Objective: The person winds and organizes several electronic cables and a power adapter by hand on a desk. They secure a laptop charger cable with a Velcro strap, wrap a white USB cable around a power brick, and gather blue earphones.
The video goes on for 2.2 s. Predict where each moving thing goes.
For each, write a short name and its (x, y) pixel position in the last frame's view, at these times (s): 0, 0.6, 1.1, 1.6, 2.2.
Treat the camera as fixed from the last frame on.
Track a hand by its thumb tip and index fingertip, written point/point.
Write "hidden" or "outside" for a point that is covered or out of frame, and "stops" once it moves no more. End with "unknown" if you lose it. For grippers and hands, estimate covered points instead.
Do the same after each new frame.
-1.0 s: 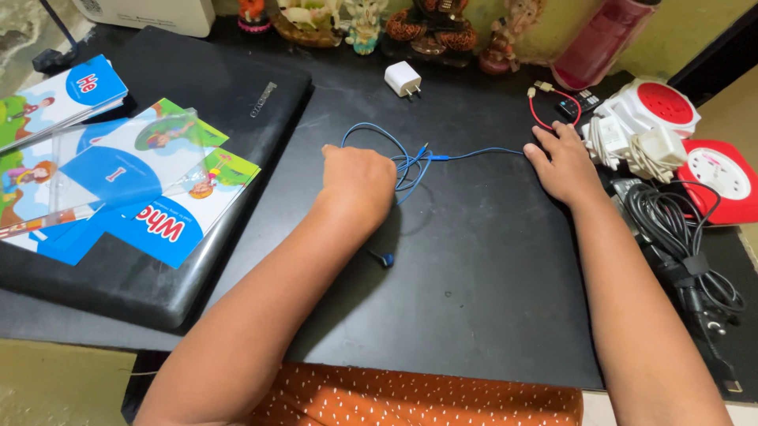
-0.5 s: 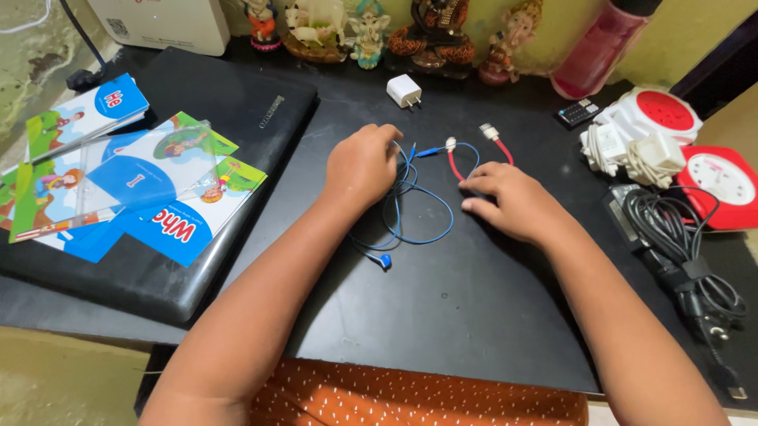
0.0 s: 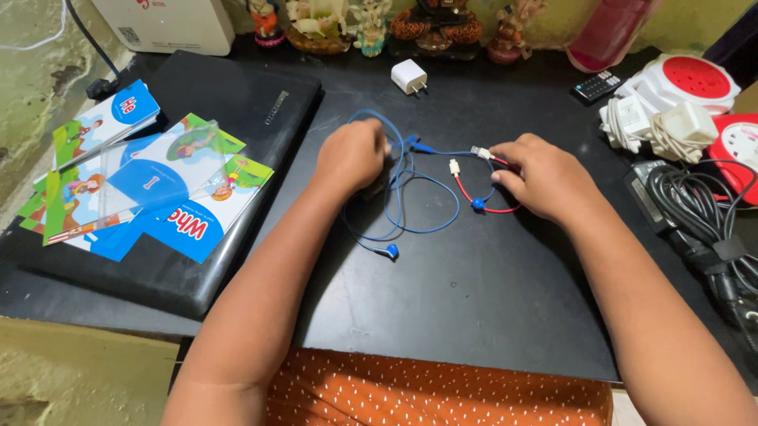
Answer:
blue wired earphones: (400, 183) (387, 147) (275, 115) (312, 68) (325, 109)
left hand: (386, 148)/(378, 146) (375, 82)/(377, 85) (226, 49)/(227, 47) (308, 69)/(298, 62) (329, 82)/(320, 76)
right hand: (497, 178)/(496, 158) (471, 175)/(471, 137) (400, 246)/(384, 205) (374, 163)/(359, 150) (460, 70)/(458, 59)

